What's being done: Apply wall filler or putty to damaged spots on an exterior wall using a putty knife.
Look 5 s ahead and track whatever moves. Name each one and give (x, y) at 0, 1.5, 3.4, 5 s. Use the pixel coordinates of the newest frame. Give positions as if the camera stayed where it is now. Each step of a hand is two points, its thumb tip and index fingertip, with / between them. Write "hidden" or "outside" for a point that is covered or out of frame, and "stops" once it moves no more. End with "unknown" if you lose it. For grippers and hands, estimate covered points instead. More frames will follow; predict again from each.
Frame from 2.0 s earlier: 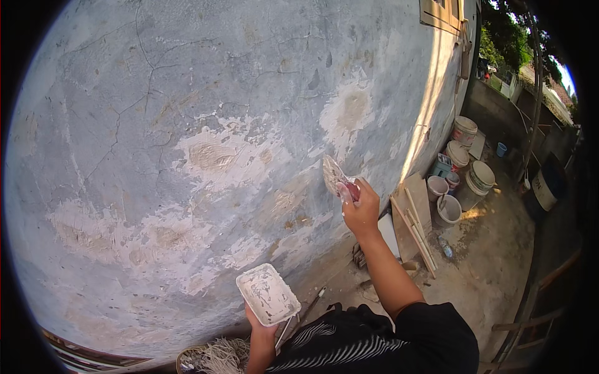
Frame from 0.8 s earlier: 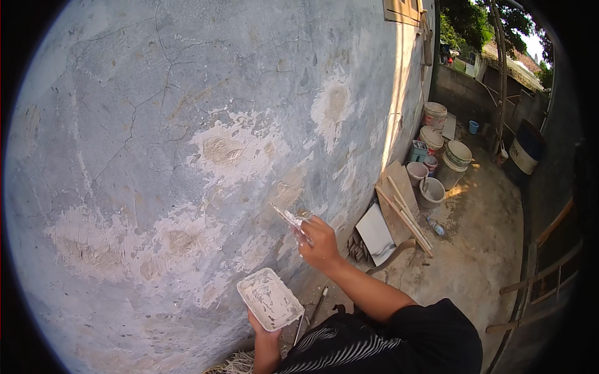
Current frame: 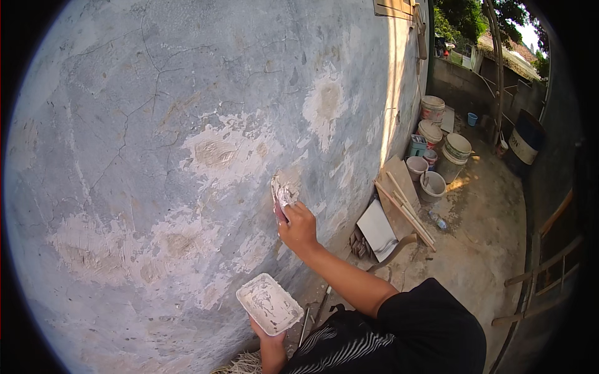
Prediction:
white rectangular plastic putty tub: (270, 304) (277, 301) (283, 293) (280, 305)
left hand: (250, 305)/(261, 291) (258, 304)/(266, 288) (263, 295)/(273, 280) (260, 307)/(269, 291)
right hand: (284, 219)/(285, 215) (293, 208)/(296, 206) (282, 195)/(285, 189) (279, 198)/(280, 193)

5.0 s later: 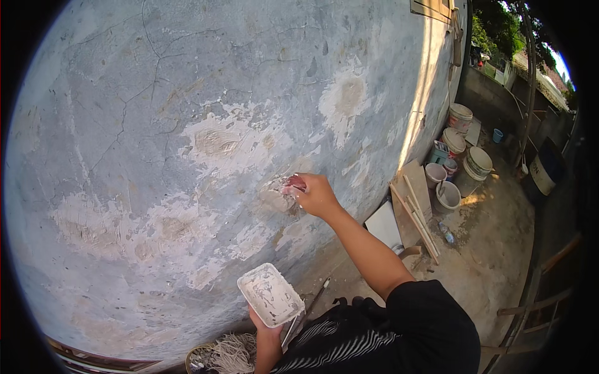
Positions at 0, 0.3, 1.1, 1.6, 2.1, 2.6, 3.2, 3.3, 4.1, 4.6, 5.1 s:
white rectangular plastic putty tub: (271, 295) (267, 297) (265, 291) (260, 291) (262, 291) (275, 289) (275, 289) (272, 290) (257, 295) (256, 298) (256, 301)
wide red putty knife: (286, 185) (335, 165) (297, 215) (270, 239) (307, 195) (320, 198) (313, 184) (327, 180) (346, 167) (262, 235) (263, 224)
left hand: (251, 294)/(264, 279) (247, 297)/(259, 282) (245, 291)/(257, 278) (242, 291)/(253, 279) (243, 290)/(255, 277) (256, 291)/(268, 275) (257, 289)/(268, 274) (253, 291)/(264, 276) (237, 294)/(249, 282) (237, 297)/(248, 285) (238, 302)/(248, 289)
right hand: (288, 189)/(291, 184) (335, 169)/(337, 167) (299, 227)/(301, 224) (277, 247)/(280, 246) (308, 196)/(307, 197) (320, 195)/(323, 199) (312, 182)/(316, 182) (327, 179)/(329, 179) (345, 170)/(348, 170) (270, 241)/(273, 238) (273, 234)/(273, 232)

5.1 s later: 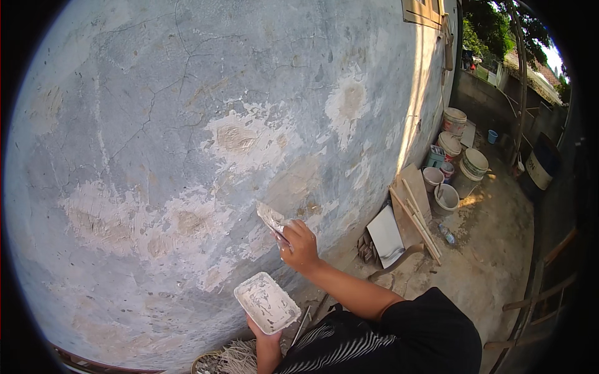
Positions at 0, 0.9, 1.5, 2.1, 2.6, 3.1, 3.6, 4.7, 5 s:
white rectangular plastic putty tub: (267, 303) (265, 304) (262, 307) (261, 310) (265, 308) (275, 305) (295, 293) (334, 249) (342, 240)
wide red putty knife: (275, 223) (325, 189) (296, 197) (288, 223) (276, 219) (289, 216) (312, 233) (363, 218) (358, 221)
left hand: (248, 305)/(258, 291) (246, 305)/(257, 291) (244, 308)/(254, 293) (242, 312)/(252, 298) (247, 310)/(256, 295) (258, 308)/(266, 293) (274, 297)/(285, 279) (306, 262)/(314, 237) (319, 256)/(323, 232)
right hand: (285, 233)/(284, 230) (323, 200)/(326, 201) (300, 211)/(302, 208) (300, 232)/(300, 227) (285, 229)/(286, 224) (300, 228)/(299, 221) (318, 237)/(319, 229) (364, 201)/(359, 200) (357, 207)/(349, 206)

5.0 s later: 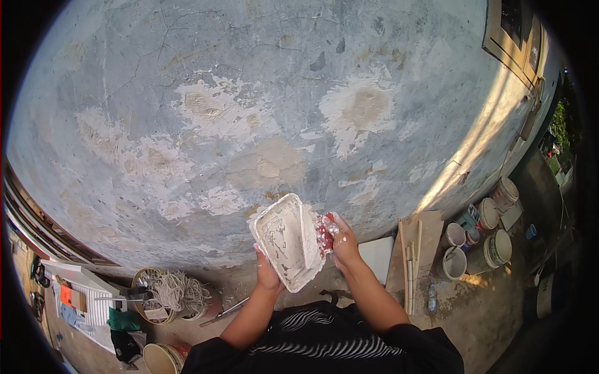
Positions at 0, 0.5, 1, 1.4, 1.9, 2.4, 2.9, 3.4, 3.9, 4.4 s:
white rectangular plastic putty tub: (285, 243) (308, 251) (305, 247) (313, 250) (276, 224) (254, 217) (252, 225) (273, 231) stops
wide red putty knife: (318, 236) (337, 228) (348, 223) (339, 213) (344, 190) (314, 209) (305, 214) (321, 191) (314, 207) (318, 215)
left hand: (250, 243)/(277, 225) (274, 247)/(296, 238) (273, 239)/(300, 231) (278, 240)/(301, 232) (271, 239)/(262, 204) (247, 245)/(229, 209) (213, 228)/(235, 202) (231, 231)/(256, 208) (238, 227)/(264, 208) (233, 227)/(260, 207)
right hand: (324, 221)/(319, 216) (332, 221)/(322, 213) (346, 214)/(338, 211) (343, 202)/(338, 197) (364, 181)/(365, 180) (330, 216)/(342, 205) (313, 224)/(323, 211) (329, 199)/(335, 185) (323, 215)/(325, 197) (323, 229)/(318, 219)

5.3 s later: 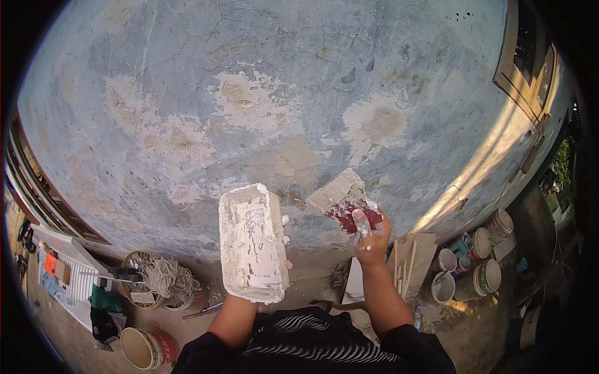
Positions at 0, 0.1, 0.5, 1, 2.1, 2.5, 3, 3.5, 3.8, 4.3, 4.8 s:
white rectangular plastic putty tub: (253, 243) (252, 243) (279, 237) (291, 238) (298, 250) (302, 248) (310, 250) stops
wide red putty knife: (345, 201) (346, 202) (346, 199) (329, 212) (344, 197) (351, 195) (349, 203) (352, 204) (354, 215) (354, 205) (357, 210)
left hand: (230, 231)/(260, 210) (231, 232)/(259, 210) (238, 227)/(270, 211) (254, 231)/(278, 218) (264, 232)/(297, 224) (267, 230)/(300, 221) (278, 229)/(308, 223) (279, 228)/(308, 222) (279, 228)/(308, 222) (283, 229)/(311, 223) (284, 230)/(313, 220)
right hand: (356, 212)/(353, 204) (358, 214)/(355, 205) (357, 214)/(354, 204) (333, 222)/(330, 214) (347, 209)/(344, 200) (355, 207)/(352, 201) (355, 210)/(353, 204) (359, 207)/(357, 201) (354, 214)/(352, 212) (360, 207)/(358, 205) (363, 215)/(362, 211)

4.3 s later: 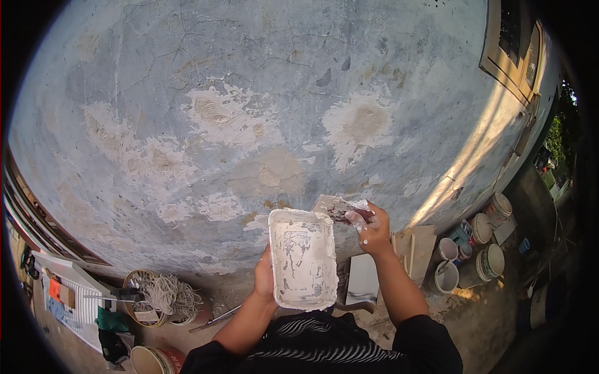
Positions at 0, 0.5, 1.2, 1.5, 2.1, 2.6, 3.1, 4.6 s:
white rectangular plastic putty tub: (303, 259) (301, 260) (299, 260) (299, 265) (294, 264) (270, 245) (297, 259) (224, 284)
wide red putty knife: (343, 210) (346, 215) (342, 215) (343, 226) (349, 210) (333, 227) (328, 220) (249, 264)
left hand: (272, 241)/(300, 232) (272, 243)/(301, 230) (267, 241)/(295, 231) (268, 246)/(295, 235) (261, 244)/(291, 233) (235, 251)/(255, 228) (270, 267)/(280, 245) (191, 280)/(212, 263)
right hand: (349, 212)/(347, 209) (353, 219)/(351, 216) (350, 220)/(347, 213) (344, 227)/(342, 222) (354, 216)/(355, 209) (344, 222)/(350, 215) (338, 219)/(349, 211) (253, 261)/(260, 252)

